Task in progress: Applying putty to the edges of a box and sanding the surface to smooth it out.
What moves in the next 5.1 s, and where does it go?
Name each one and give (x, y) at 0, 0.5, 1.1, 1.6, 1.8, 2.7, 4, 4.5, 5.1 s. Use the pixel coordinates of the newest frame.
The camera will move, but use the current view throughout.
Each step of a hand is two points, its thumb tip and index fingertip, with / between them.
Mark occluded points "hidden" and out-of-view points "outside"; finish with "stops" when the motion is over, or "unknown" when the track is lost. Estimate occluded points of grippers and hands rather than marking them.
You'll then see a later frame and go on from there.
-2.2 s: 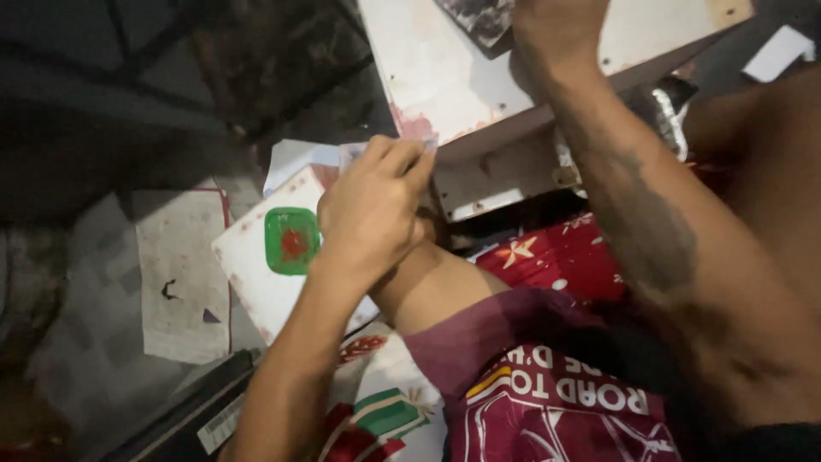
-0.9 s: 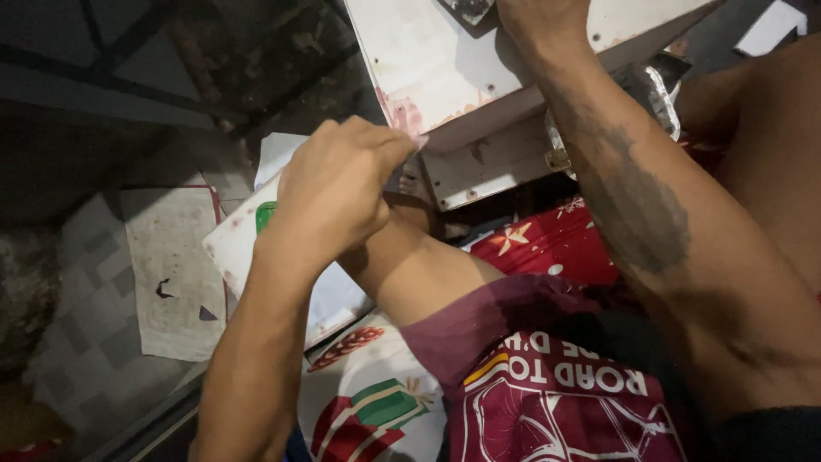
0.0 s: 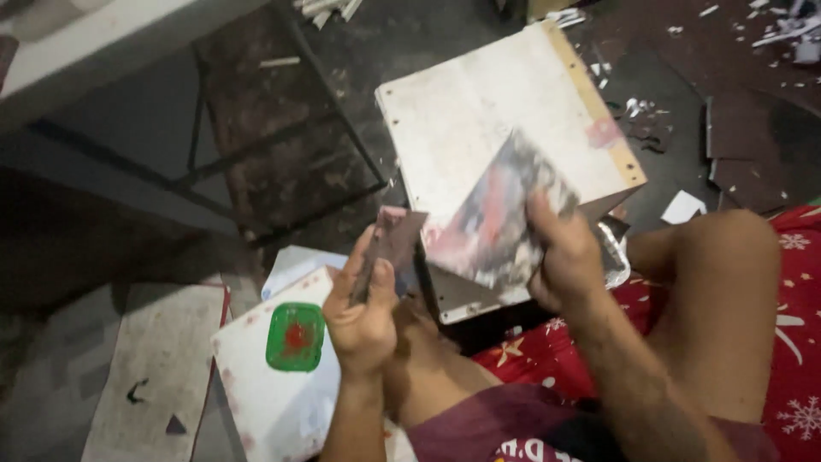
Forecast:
large putty-smeared metal scraper: (503, 216) (574, 261) (600, 313) (603, 301) (591, 301) (547, 286) (520, 236) (560, 192) (465, 202)
small gray metal scraper: (390, 250) (468, 284) (523, 333) (474, 296) (468, 297) (464, 291) (447, 215) (520, 169) (455, 191)
left hand: (387, 271)/(374, 236) (479, 302)/(478, 257) (526, 345)/(546, 313) (472, 306)/(476, 267) (466, 306)/(458, 259) (469, 307)/(465, 274) (451, 233)/(433, 194) (520, 167)/(506, 152) (378, 140)/(374, 107)
right hand: (536, 197)/(517, 193) (563, 249)/(562, 256) (615, 301)/(605, 303) (634, 290)/(621, 283) (623, 294)/(609, 274) (569, 281)/(538, 280) (596, 209)/(596, 185) (603, 163)/(611, 137) (373, 95)/(373, 82)

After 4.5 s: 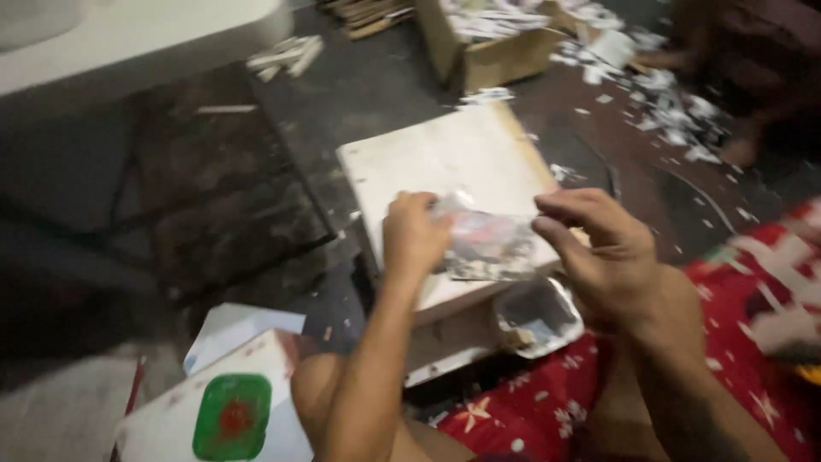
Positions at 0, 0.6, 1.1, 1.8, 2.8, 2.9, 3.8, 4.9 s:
large putty-smeared metal scraper: (490, 245) (361, 242) stops
small gray metal scraper: (449, 221) (380, 246) stops
left hand: (450, 219)/(435, 205) (304, 193)/(299, 161) (308, 185)/(298, 153) (310, 186)/(289, 152) (303, 164)/(295, 155) (303, 165)/(295, 157) (296, 170)/(298, 166) (295, 183)/(300, 176)
right hand: (528, 223)/(533, 202) (302, 153)/(301, 140) (296, 150)/(291, 137) (293, 159)/(293, 154) (301, 161)/(292, 161) (301, 161)/(290, 161) (314, 154)/(308, 159) (309, 159)/(293, 163)

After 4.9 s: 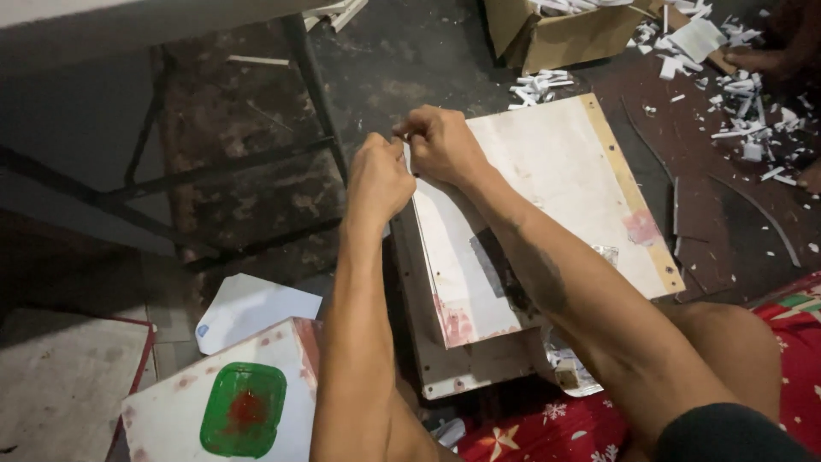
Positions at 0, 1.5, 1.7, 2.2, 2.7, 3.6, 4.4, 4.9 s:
left hand: (397, 162)/(400, 153) (382, 149)/(395, 132) (379, 161)/(398, 139) (379, 181)/(401, 156) (384, 190)/(404, 174) (383, 194)/(401, 162) (384, 203)/(406, 184) (374, 185)/(382, 138)
right hand: (421, 138)/(401, 139) (417, 128)/(402, 103) (417, 127)/(403, 102) (414, 128)/(400, 103) (415, 125)/(402, 99) (414, 120)/(408, 96) stops

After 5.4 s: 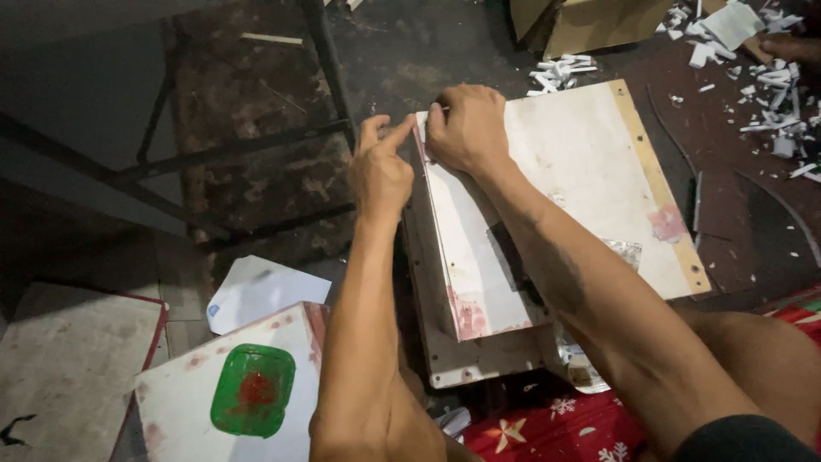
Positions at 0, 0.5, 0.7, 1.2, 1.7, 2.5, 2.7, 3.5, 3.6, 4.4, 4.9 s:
left hand: (389, 157)/(412, 119) (396, 153)/(413, 115) (397, 146)/(415, 114) (391, 154)/(398, 114) (404, 132)/(415, 122) (412, 169)/(425, 154) (415, 184)/(424, 163) (422, 191)/(423, 188) (416, 192)/(420, 189) (398, 169)/(429, 146) (423, 194)/(421, 164)
right hand: (435, 109)/(438, 111) (432, 110)/(433, 119) (433, 109)/(434, 119) (435, 109)/(436, 121) (436, 104)/(441, 116) (435, 100)/(437, 111) (434, 100)/(438, 110) (436, 102)/(438, 111) (436, 100)/(439, 112) (447, 90)/(446, 92) (452, 91)/(450, 95)

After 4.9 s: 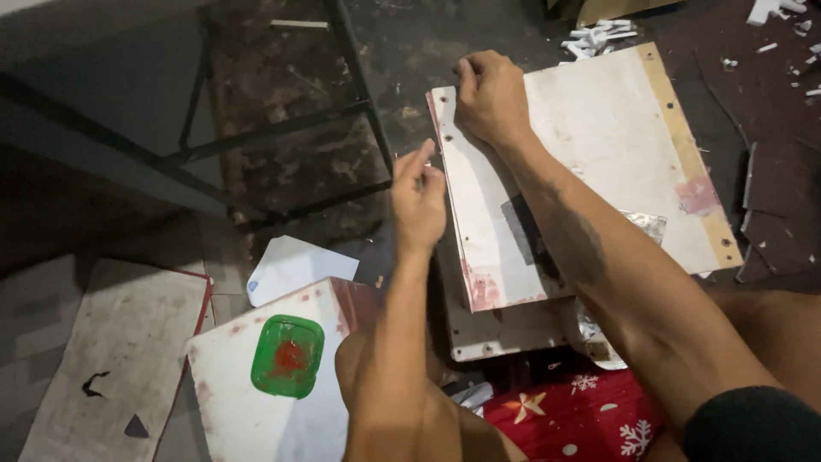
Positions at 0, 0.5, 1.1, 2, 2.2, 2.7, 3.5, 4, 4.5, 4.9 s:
left hand: (436, 176)/(434, 146) (455, 177)/(442, 149) (457, 174)/(444, 151) (443, 177)/(440, 160) (439, 195)/(443, 149) (439, 191)/(448, 154) (435, 184)/(445, 143) (418, 193)/(425, 148) (435, 200)/(451, 154) (429, 175)/(444, 130)
right hand: (464, 68)/(463, 73) (463, 67)/(463, 71) (462, 67)/(461, 72) (468, 69)/(464, 72) (467, 71)/(465, 71) (467, 73)/(466, 75) (460, 86)/(461, 98) stops

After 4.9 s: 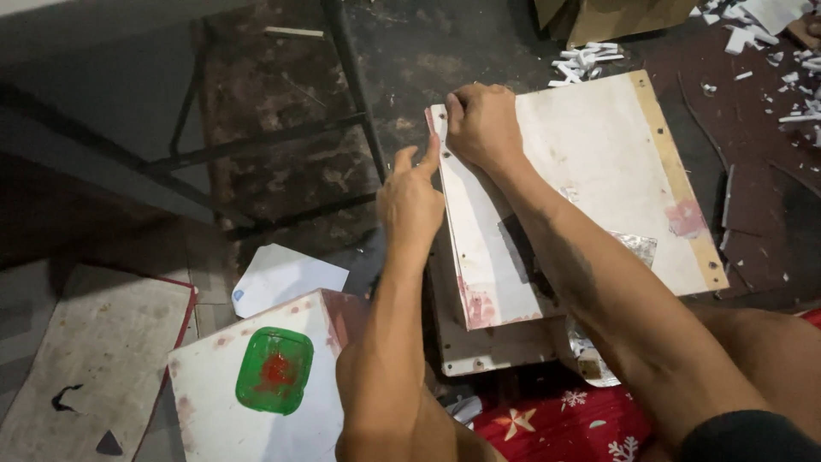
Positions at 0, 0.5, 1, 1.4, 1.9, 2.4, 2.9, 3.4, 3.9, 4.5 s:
left hand: (422, 187)/(439, 142) (428, 146)/(430, 112) (392, 144)/(395, 120) (412, 141)/(430, 117) (412, 163)/(434, 136) (421, 187)/(443, 150) (419, 214)/(440, 188) (375, 190)/(383, 208) (386, 190)/(356, 146) (551, 249)/(517, 203)
right hand: (455, 101)/(455, 109) (452, 102)/(454, 112) (448, 97)/(449, 109) (448, 101)/(453, 113) (448, 100)/(449, 110) (449, 101)/(450, 104) (449, 96)/(450, 102) (565, 46)/(552, 60) outside/(812, 204) (595, 278)/(620, 211)

